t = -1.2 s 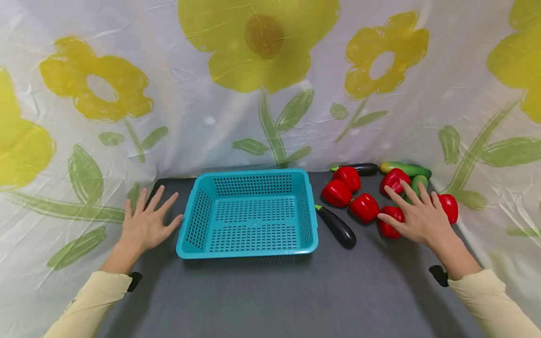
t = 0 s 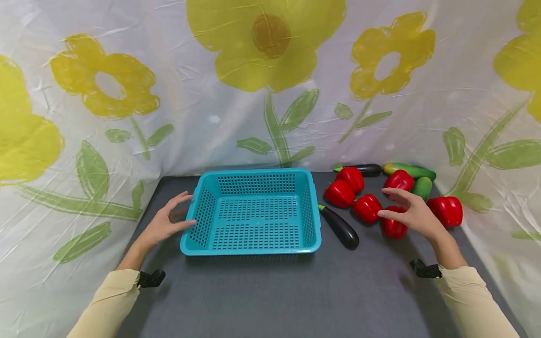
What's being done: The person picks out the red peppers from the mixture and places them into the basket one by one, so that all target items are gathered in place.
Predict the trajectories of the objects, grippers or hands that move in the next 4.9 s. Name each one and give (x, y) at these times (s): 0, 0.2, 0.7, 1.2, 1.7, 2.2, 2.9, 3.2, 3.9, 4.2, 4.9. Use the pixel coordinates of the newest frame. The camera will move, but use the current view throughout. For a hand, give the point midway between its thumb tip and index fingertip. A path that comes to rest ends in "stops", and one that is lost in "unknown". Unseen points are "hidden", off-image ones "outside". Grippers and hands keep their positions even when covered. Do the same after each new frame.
red bell pepper: (394, 223) (394, 223) (394, 223) (395, 224) (395, 224) (396, 224) (399, 216) (392, 209) (355, 195) (336, 190) (291, 181)
right hand: (373, 201) (377, 204) (384, 209) (385, 215) (384, 216) (386, 216) (392, 209) (386, 203) (351, 188) (332, 183) (288, 174)

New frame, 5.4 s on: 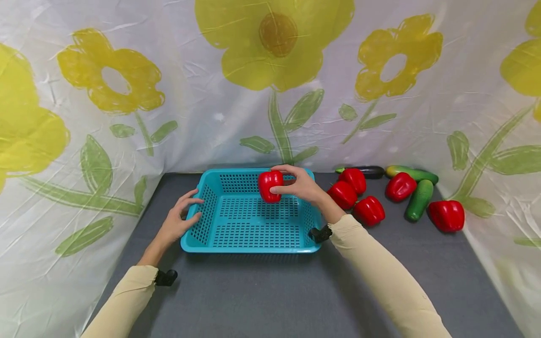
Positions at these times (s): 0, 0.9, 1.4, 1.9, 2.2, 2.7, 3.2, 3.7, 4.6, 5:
red bell pepper: (270, 186) (250, 192) (243, 197) (242, 201) stops
right hand: (267, 179) (245, 184) (238, 190) (237, 195) (238, 195) (240, 192) (243, 184) (260, 178) (291, 182) (311, 186)

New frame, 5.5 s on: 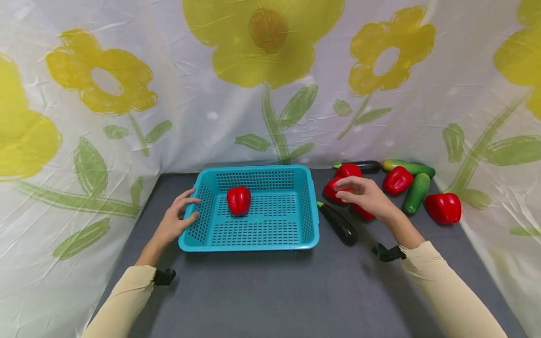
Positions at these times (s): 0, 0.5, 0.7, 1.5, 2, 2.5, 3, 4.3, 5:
red bell pepper: (365, 206) (365, 206) (365, 206) (365, 206) (365, 206) (365, 206) (367, 206) (357, 195) (326, 184)
right hand: (329, 191) (351, 195) (361, 193) (367, 198) (359, 198) (355, 198) (357, 198) (349, 186) (320, 177)

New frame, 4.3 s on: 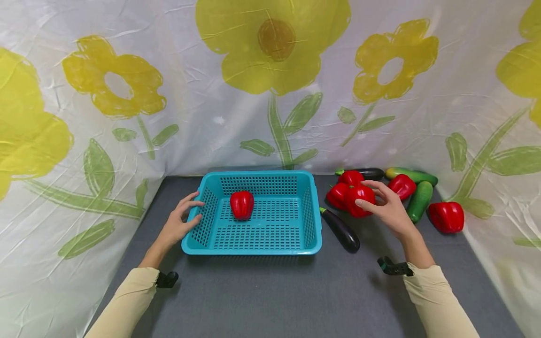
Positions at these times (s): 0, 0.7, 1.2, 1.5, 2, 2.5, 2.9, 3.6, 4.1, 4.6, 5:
red bell pepper: (360, 201) (329, 189) (308, 188) (296, 187) (288, 188) (276, 187) (270, 190) (266, 195) (265, 199) stops
right hand: (352, 192) (323, 182) (303, 181) (292, 177) (283, 179) (271, 178) (265, 182) (260, 186) (258, 190) stops

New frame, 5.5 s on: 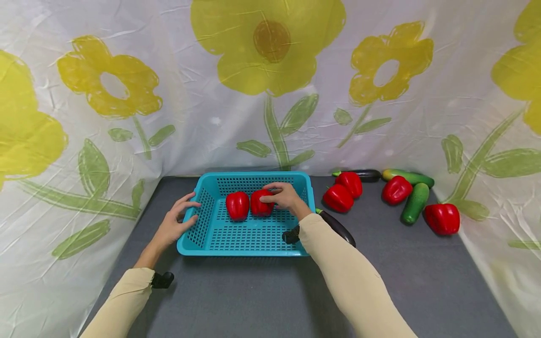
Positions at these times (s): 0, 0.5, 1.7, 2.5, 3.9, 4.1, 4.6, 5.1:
right hand: (257, 193) (259, 193) (257, 189) (278, 182) (331, 185) (339, 184) (341, 190) (339, 192)

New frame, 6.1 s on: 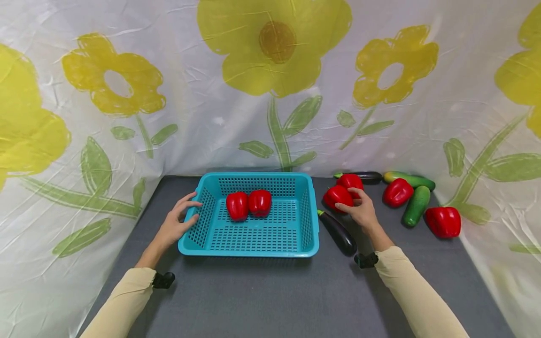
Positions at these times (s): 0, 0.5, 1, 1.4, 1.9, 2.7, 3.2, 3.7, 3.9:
red bell pepper: (338, 199) (337, 199) (335, 198) (333, 198) (338, 198) (342, 195) (344, 191) (341, 188) (337, 186)
right hand: (336, 196) (336, 197) (331, 194) (328, 195) (335, 197) (337, 195) (338, 189) (335, 183) (330, 181)

